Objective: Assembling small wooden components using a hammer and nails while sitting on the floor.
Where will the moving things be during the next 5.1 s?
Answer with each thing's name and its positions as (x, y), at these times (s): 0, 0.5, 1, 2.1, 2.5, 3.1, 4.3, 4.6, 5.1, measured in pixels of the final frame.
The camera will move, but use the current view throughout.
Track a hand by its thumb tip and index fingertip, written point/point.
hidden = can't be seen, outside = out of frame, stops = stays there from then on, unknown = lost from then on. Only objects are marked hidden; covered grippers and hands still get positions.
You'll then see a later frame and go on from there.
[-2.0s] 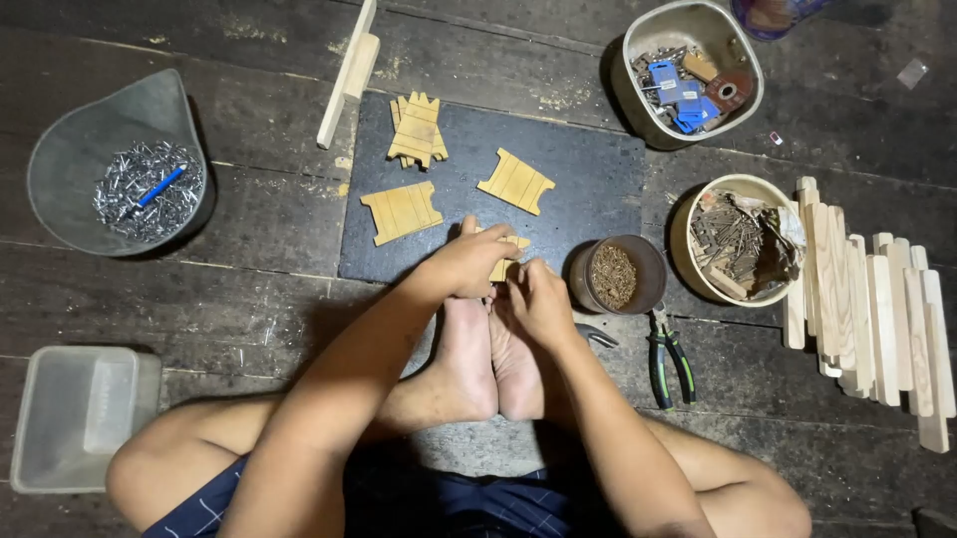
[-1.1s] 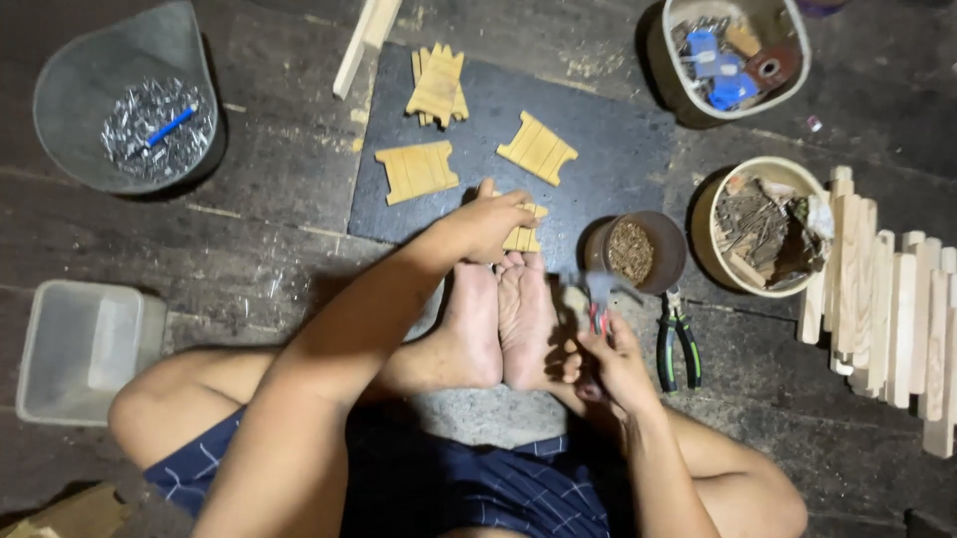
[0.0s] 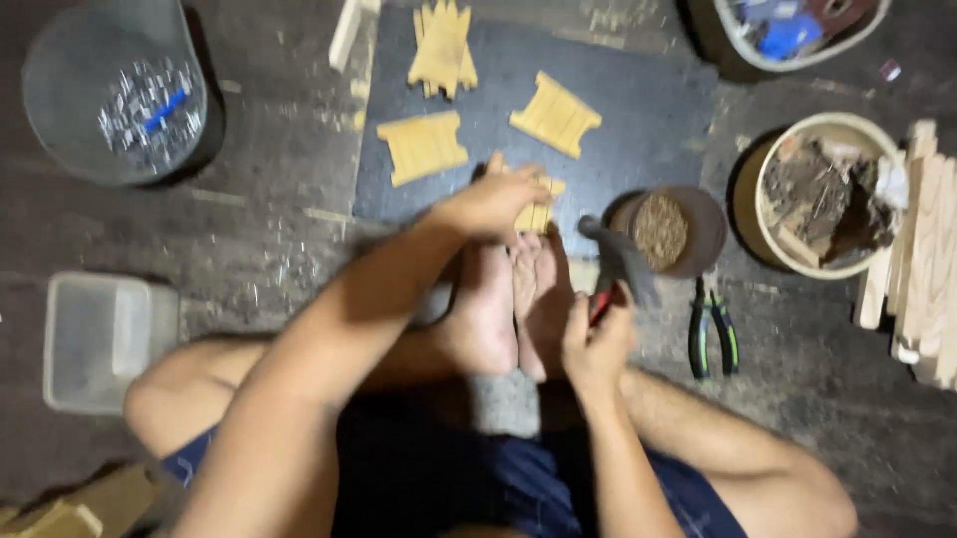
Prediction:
claw hammer with red and black handle: (609, 284) (600, 277) (588, 276) (625, 370) (534, 402) stops
partly assembled wooden box: (535, 206) (537, 208) (535, 205) (516, 198) (511, 201) (519, 202) (524, 198) stops
brown cup of small nails: (668, 232) (668, 232) (668, 232) (668, 232) (661, 177) (672, 177) stops
left hand: (507, 246)/(543, 206) (511, 244)/(544, 211) (508, 246)/(544, 208) (488, 219)/(493, 184) (477, 213)/(481, 213) (482, 227)/(479, 227) (496, 227)/(492, 227) stops
right hand: (583, 294)/(607, 283) (574, 290)/(601, 277) (566, 296)/(591, 277) (634, 336)/(648, 323) (683, 218)/(685, 200) (655, 186)/(650, 180) (515, 221)/(519, 219) (514, 227)/(525, 224) (514, 230)/(521, 225)

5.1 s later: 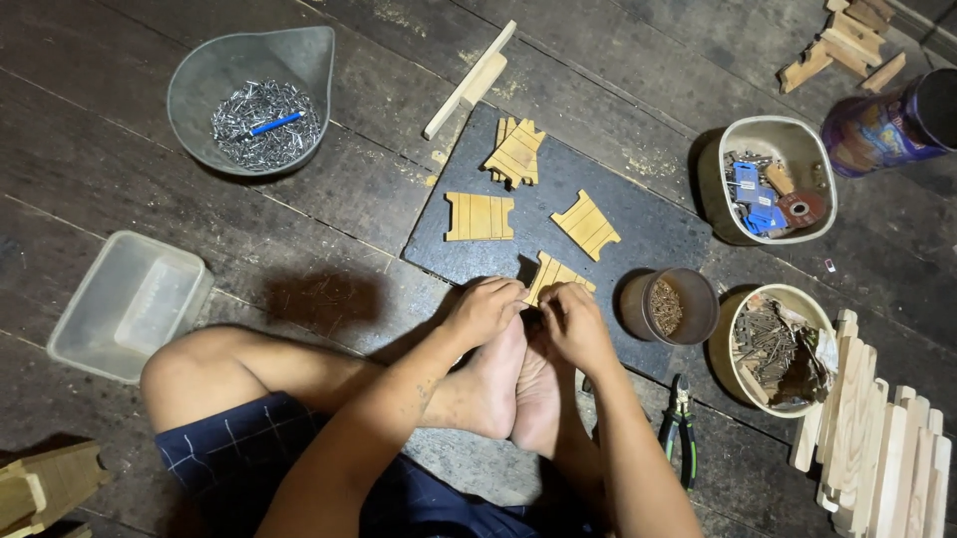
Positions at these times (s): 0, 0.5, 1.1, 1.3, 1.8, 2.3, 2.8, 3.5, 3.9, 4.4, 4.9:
claw hammer with red and black handle: (589, 400) (589, 400) (591, 419) (606, 391) (561, 335) (588, 341) (581, 339) (564, 338) (589, 345) (583, 341) (557, 336)
partly assembled wooden box: (556, 282) (570, 302) (529, 281) (546, 277) (553, 284) stops
left hand: (523, 303)/(519, 303) (535, 318)/(535, 300) (508, 300)/(496, 285) (525, 291)/(511, 277) (533, 307)/(519, 294) (530, 291)/(525, 291) (527, 288)/(521, 282) (526, 288)/(519, 281) stops
right hand: (540, 307)/(546, 305) (569, 338)/(580, 322) (591, 428)/(592, 427) (596, 396)/(604, 391) (557, 356)/(574, 323) (573, 362)/(593, 335) (564, 359)/(578, 343) (549, 358)/(568, 329) (569, 359)/(597, 341) (557, 360)/(578, 341) (542, 366)/(554, 343)

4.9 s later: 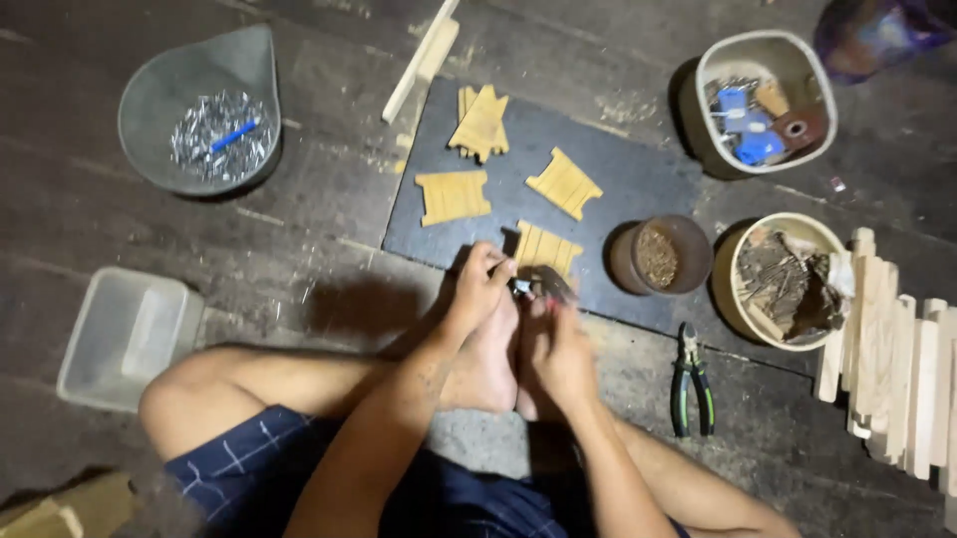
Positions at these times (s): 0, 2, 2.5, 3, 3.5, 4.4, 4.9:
claw hammer with red and black handle: (552, 302) hidden hidden hidden (640, 426) stops
partly assembled wooden box: (544, 251) hidden hidden (620, 408) (651, 422) (655, 419) (659, 414)
notched grooved wooden panel: (452, 196) (452, 196) (452, 196) (457, 198) (456, 193) (477, 219) (444, 196)
left hand: (509, 262)/(497, 254) (578, 394)/(575, 391) (562, 368)/(554, 316) (465, 241)/(449, 188) (456, 223)/(444, 154) (469, 233)/(498, 154) (436, 213)/(415, 188)

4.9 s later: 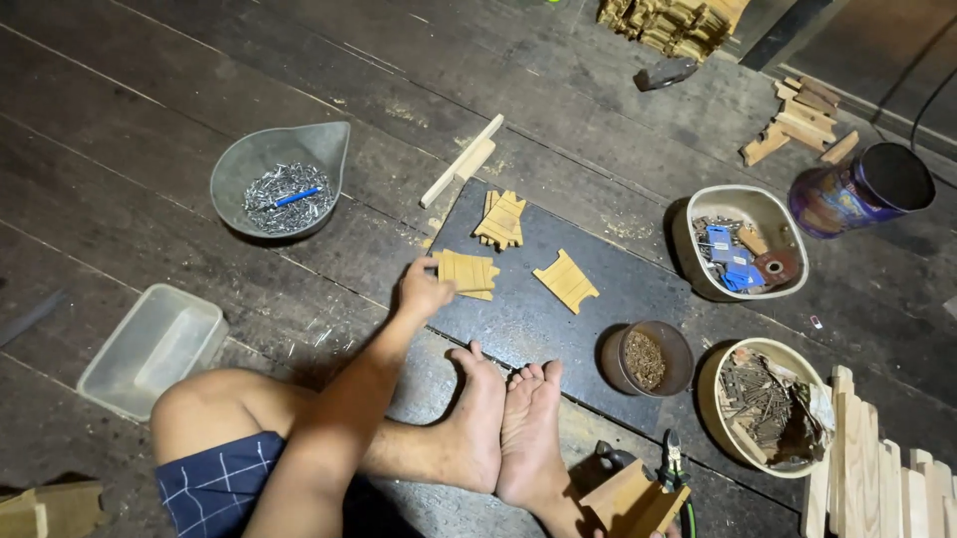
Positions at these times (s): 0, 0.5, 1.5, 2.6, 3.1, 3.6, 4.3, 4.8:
partly assembled wooden box: (634, 501) (651, 489) (617, 456) (543, 346) (540, 345) (538, 345) (553, 345) (554, 349)
notched grooved wooden panel: (501, 220) (505, 218) (532, 356) (543, 334) (540, 334) (539, 335) (554, 338) (555, 342)
left hand: (454, 287)/(440, 264) (513, 245)/(488, 216) (515, 352)/(530, 351) (516, 355)/(515, 336) (512, 350)/(511, 344) (509, 351)/(509, 343) (532, 363)/(560, 322) (528, 360)/(558, 322)
right hand: (559, 375)/(536, 366) (553, 375)/(554, 364) (613, 492)/(665, 465) (564, 368)/(573, 359) (565, 370)/(574, 359) (564, 370)/(575, 359) (564, 372)/(579, 362) (565, 371)/(586, 365)

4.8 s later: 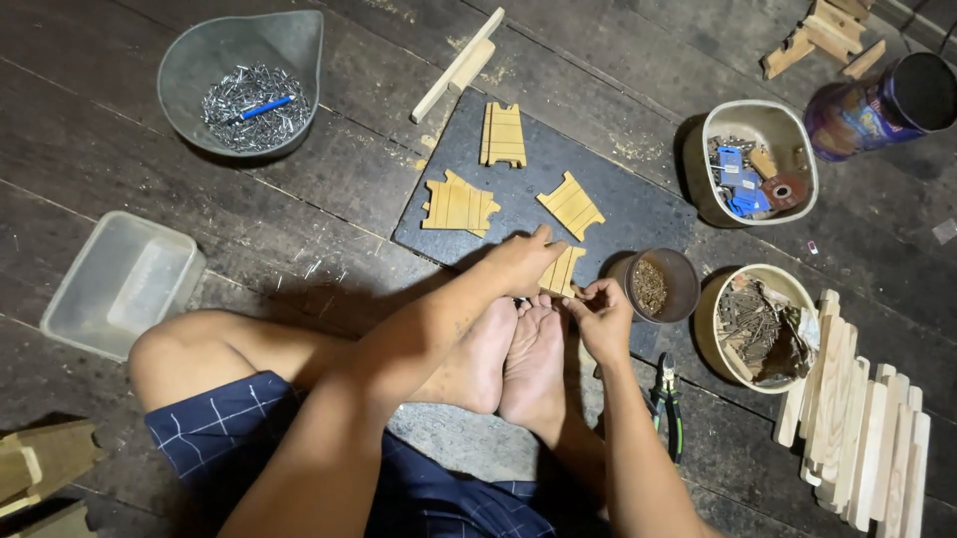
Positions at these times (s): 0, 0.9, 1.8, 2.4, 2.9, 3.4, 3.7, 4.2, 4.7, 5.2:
claw hammer with red and black handle: (648, 407) (648, 407) (648, 407) (648, 407) (648, 407) (648, 407) (648, 407) (604, 394) (604, 378) (556, 301)
right hand: (567, 298)/(589, 292) (655, 274)/(655, 264) (647, 279)/(644, 275) (655, 284)/(654, 271) (590, 290)/(600, 278) (564, 290)/(574, 280) (559, 288)/(567, 275) (594, 379)/(633, 367) (606, 392)/(612, 387) (579, 341)/(588, 315)

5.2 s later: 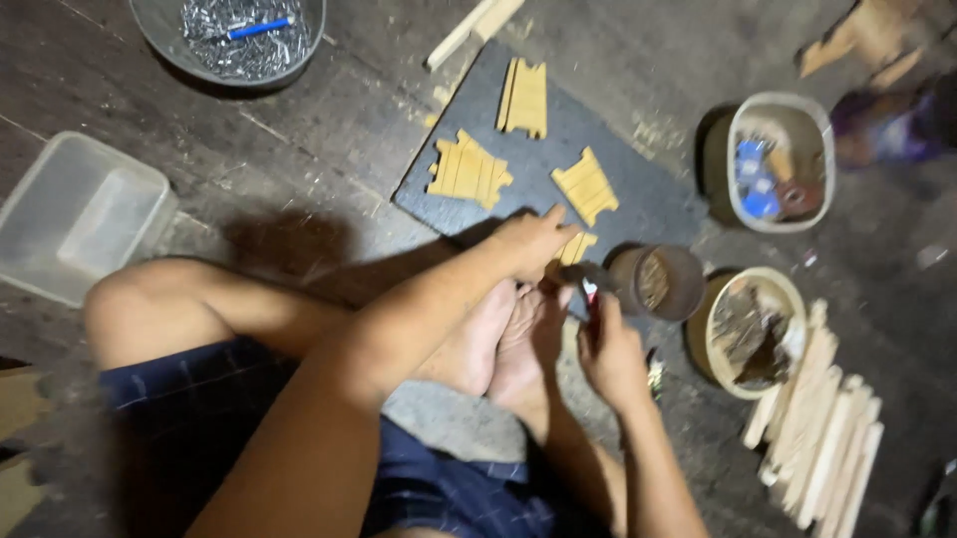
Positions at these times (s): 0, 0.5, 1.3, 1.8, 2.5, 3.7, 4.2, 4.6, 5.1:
claw hammer with red and black handle: (589, 299) (598, 297) (593, 291) (593, 306) (609, 359) (587, 383) stops
partly assembled wooden box: (574, 250) (574, 256) (575, 248) (576, 248) (567, 257) (556, 249) (559, 248) (549, 235) (546, 234)
notched grooved wooden panel: (576, 245) (576, 251) (576, 241) (579, 244) (570, 253) (559, 243) (562, 241) (550, 228) (548, 227)
left hand: (533, 275)/(577, 232) (537, 270)/(578, 233) (543, 268)/(580, 228) (535, 268)/(584, 234) (533, 266)/(582, 228) (519, 254)/(520, 245) stops
right hand: (585, 331)/(598, 305) (584, 325)/(595, 312) (587, 331)/(599, 310) (590, 335)/(597, 313) (587, 371)/(594, 350) (670, 279)/(665, 272) (591, 259)/(599, 258) (543, 252)/(555, 254) (538, 255)/(554, 256)

